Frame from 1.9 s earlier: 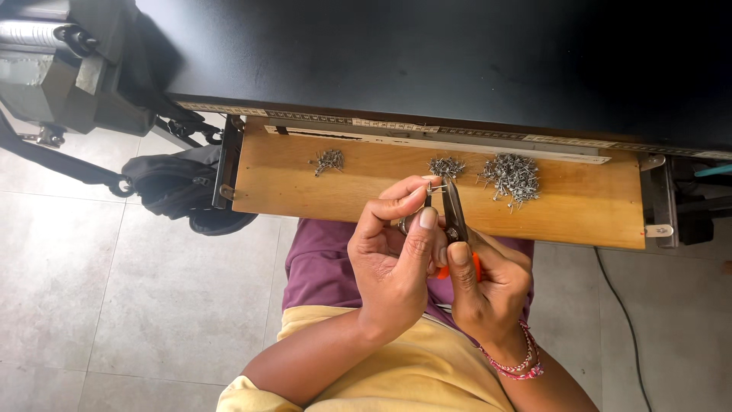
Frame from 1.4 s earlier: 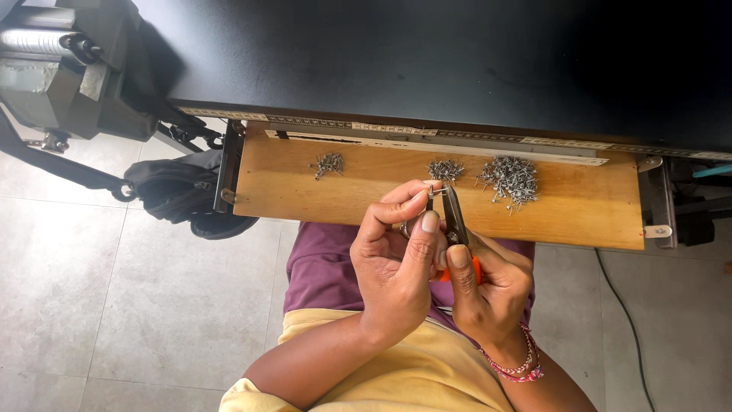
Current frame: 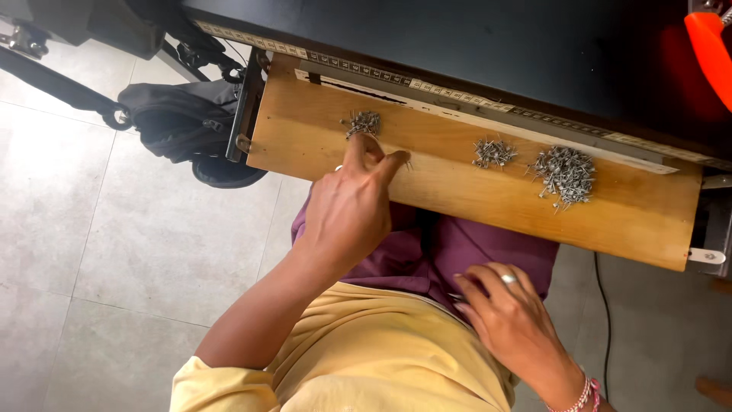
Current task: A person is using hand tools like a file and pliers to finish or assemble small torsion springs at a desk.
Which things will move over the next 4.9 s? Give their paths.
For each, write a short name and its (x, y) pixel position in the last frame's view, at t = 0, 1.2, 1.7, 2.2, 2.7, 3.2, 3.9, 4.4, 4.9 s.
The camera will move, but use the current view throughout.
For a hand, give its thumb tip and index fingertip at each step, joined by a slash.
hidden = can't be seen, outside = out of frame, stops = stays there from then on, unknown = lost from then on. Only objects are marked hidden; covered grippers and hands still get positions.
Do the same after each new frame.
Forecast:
black-handled flat-nose pliers: (461, 300) (492, 157) (530, 153) (548, 157) (570, 166) (572, 212) (493, 241) (482, 236) (476, 241)
slim dark holding tool: (426, 209) (395, 177) (418, 187) (430, 194) (454, 201) (460, 227) (446, 216) (435, 219) (442, 212)
small two-legged metal spring: hidden hidden hidden hidden (493, 180) (489, 226) (463, 207) (462, 202) (452, 202)
left hand: (367, 188)/(401, 156) (387, 187)/(410, 163) (411, 195)/(438, 173) (440, 195)/(455, 183) (455, 205)/(464, 187) (485, 232)/(478, 225) (447, 217)/(451, 211) (438, 211)/(449, 204) (442, 220)/(447, 199)
right hand: (461, 303)/(459, 279) (485, 160)/(482, 160) (500, 158)/(504, 150) (509, 153)/(514, 152) (500, 181)/(524, 170) (497, 227)/(525, 215) (477, 241)/(485, 221) (468, 235)/(476, 218) (462, 239)/(455, 224)

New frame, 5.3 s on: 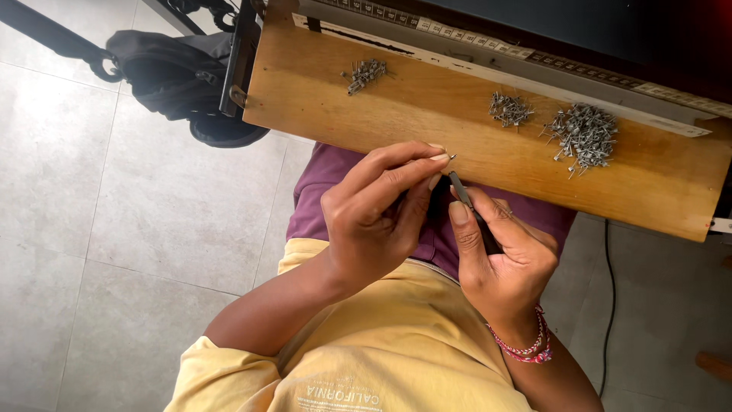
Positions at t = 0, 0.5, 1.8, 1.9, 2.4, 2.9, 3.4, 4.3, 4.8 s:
black-handled flat-nose pliers: (464, 198) (465, 202) (487, 200) (487, 201) (489, 197) (489, 202) (483, 202) (497, 201) (484, 200)
slim dark holding tool: (406, 195) hidden hidden hidden (428, 190) (454, 182) stops
small two-legged metal spring: (451, 158) (455, 165) (477, 165) (478, 165) (481, 167) (478, 174) (473, 177) (470, 167) (471, 166)
left hand: (430, 172)/(443, 164) (414, 191)/(446, 161) (446, 186)/(466, 165) (443, 184)/(469, 166) (465, 178)/(475, 168) (458, 189)/(468, 172) (458, 188)/(461, 177) (449, 175)/(461, 167) (450, 176)/(466, 165)
right hand: (460, 206)/(458, 191) (463, 206)/(465, 189) (479, 204)/(480, 187) (481, 204)/(479, 190) (484, 205)/(491, 189) (487, 205)/(485, 193) (482, 208)/(488, 194) (489, 200)/(486, 185) (481, 207)/(481, 192)

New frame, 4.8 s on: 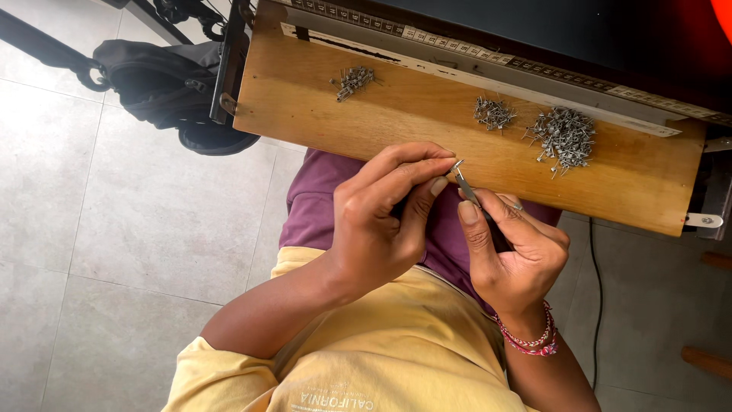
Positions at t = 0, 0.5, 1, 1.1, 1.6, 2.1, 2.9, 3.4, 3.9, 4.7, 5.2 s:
orange-handled snips: (723, 14) (723, 14) (723, 14) (723, 14) (723, 14) (723, 14) (723, 14) outside (554, 216) (582, 233) (656, 194)
black-handled flat-nose pliers: (471, 197) (477, 199) (475, 200) (475, 200) (487, 197) (482, 196) (476, 269) (466, 273) stops
slim dark holding tool: (441, 176) (453, 176) (449, 176) (448, 176) (443, 175) (437, 179) (452, 151) (443, 148) (469, 152) (486, 161) (483, 153)
small two-legged metal spring: (457, 165) (466, 170) (466, 174) (466, 173) (465, 166) (469, 166) (463, 137) (454, 136) (481, 137) (501, 147) (500, 145)
left hand: (438, 175)/(453, 163) (450, 166)/(452, 168) (455, 174)/(459, 178) (457, 178)/(456, 180) (445, 176)/(459, 167) (446, 177)/(458, 166) (447, 160)/(448, 153) (438, 161)/(439, 147) (462, 165)/(462, 159) (478, 176)/(477, 168) (470, 170)/(476, 156)
right hand: (469, 205)/(468, 190) (472, 209)/(475, 195) (473, 214)/(476, 196) (471, 213)/(475, 198) (481, 207)/(469, 198) (477, 203)/(485, 190) (452, 285)/(450, 267) outside (507, 230)/(487, 184) (505, 233)/(475, 237) (613, 181)/(570, 163)

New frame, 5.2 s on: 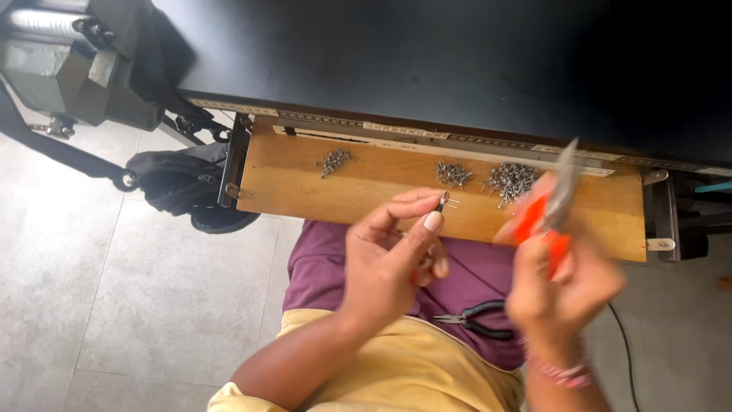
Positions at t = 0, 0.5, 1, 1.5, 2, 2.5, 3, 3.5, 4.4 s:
orange-handled snips: (547, 225) (565, 158) (581, 97) (595, 42) stops
black-handled flat-nose pliers: (464, 319) (464, 319) (475, 315) (487, 199) (467, 183) (461, 180) (467, 191) (457, 189) (470, 187)
slim dark holding tool: (439, 208) (356, 237) (314, 195) (323, 189) (342, 219) (358, 216) (311, 300) (294, 297) (273, 292)
small two-legged metal spring: (450, 201) (389, 234) (337, 191) hidden hidden hidden hidden hidden hidden
left hand: (431, 223)/(435, 212) (372, 233)/(383, 226) (309, 204)/(314, 173) (318, 201)/(324, 153) (346, 219)/(356, 188) (361, 217)/(373, 193) (322, 288)/(323, 270) (288, 264)/(291, 250) (277, 301)/(268, 278)

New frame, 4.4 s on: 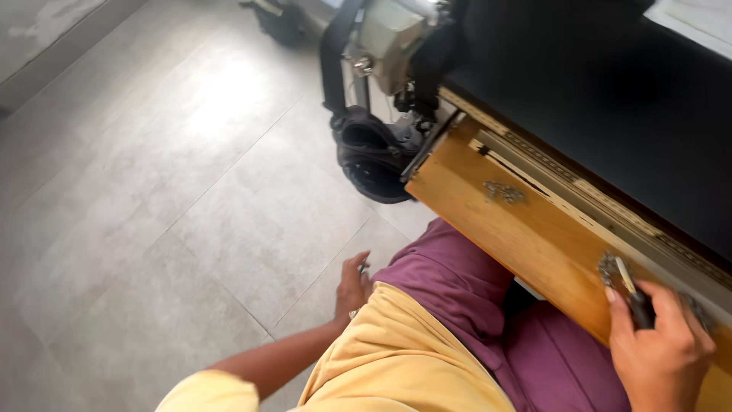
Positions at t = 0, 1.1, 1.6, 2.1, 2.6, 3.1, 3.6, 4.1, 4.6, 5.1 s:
black-handled flat-nose pliers: (635, 293) (626, 289) (649, 291) (653, 292) (668, 290) (668, 316) outside outside outside outside
slim dark holding tool: (364, 268) (383, 237) (348, 303) (381, 245) (347, 302) (392, 307) (469, 315) (632, 332) (636, 331) (639, 316)
small two-legged metal spring: hidden hidden hidden hidden hidden hidden (628, 336) (671, 344) (675, 348) (659, 318)
left hand: (362, 277)/(368, 254) (381, 260)/(381, 225) (366, 329)/(356, 288) (383, 266)/(376, 229) (347, 315)/(348, 287) (394, 247)/(403, 229) (601, 324)/(613, 321) (654, 341)/(668, 342) (653, 342)/(670, 333) (640, 316)/(644, 314)
right hand: (617, 293)/(637, 288) (620, 277)/(632, 282) (635, 282)/(650, 282) (627, 281)/(648, 279) (643, 280)/(650, 283) (616, 293)/(623, 303) (642, 347)/(675, 346) (664, 350)/(702, 352) (695, 378)/(686, 355) (641, 359)/(651, 341)

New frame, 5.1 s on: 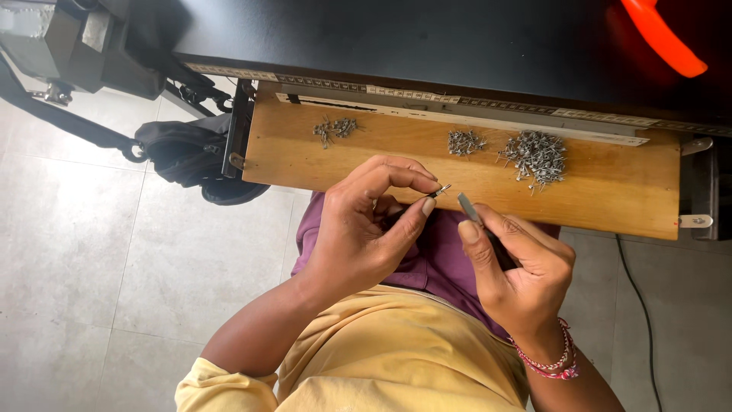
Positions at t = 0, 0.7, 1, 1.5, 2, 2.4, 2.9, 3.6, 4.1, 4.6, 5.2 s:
black-handled flat-nose pliers: (477, 221) (452, 209) (454, 212) (447, 213) (449, 218) (450, 216) (457, 217) (460, 216) (464, 216) (459, 222) (458, 223)
slim dark holding tool: (429, 197) (418, 190) (414, 187) (392, 203) (395, 207) (423, 198) (425, 199) (430, 197) (433, 196) (432, 208) (424, 209)
small two-legged metal spring: (444, 189) (435, 184) (420, 180) (427, 178) (433, 187) (436, 191) (441, 191) (447, 186) (447, 189) (448, 199) (441, 203)
left hand: (429, 197)/(432, 193) (409, 197)/(421, 187) (412, 194)/(413, 177) (416, 194)/(420, 182) (410, 205)/(421, 189) (419, 201)/(431, 192) (424, 203)/(434, 192) (417, 206)/(433, 185) (430, 200)/(439, 190) (432, 211)/(440, 202) (425, 211)/(428, 204)
right hand: (466, 226)/(472, 204) (449, 217)/(453, 202) (449, 220)/(443, 207) (444, 222)/(444, 206) (444, 227)/(447, 208) (444, 221)/(448, 207) (453, 223)/(457, 213) (454, 222)/(457, 210) (458, 221)/(452, 215) (454, 228)/(459, 217) (454, 230)/(457, 214)

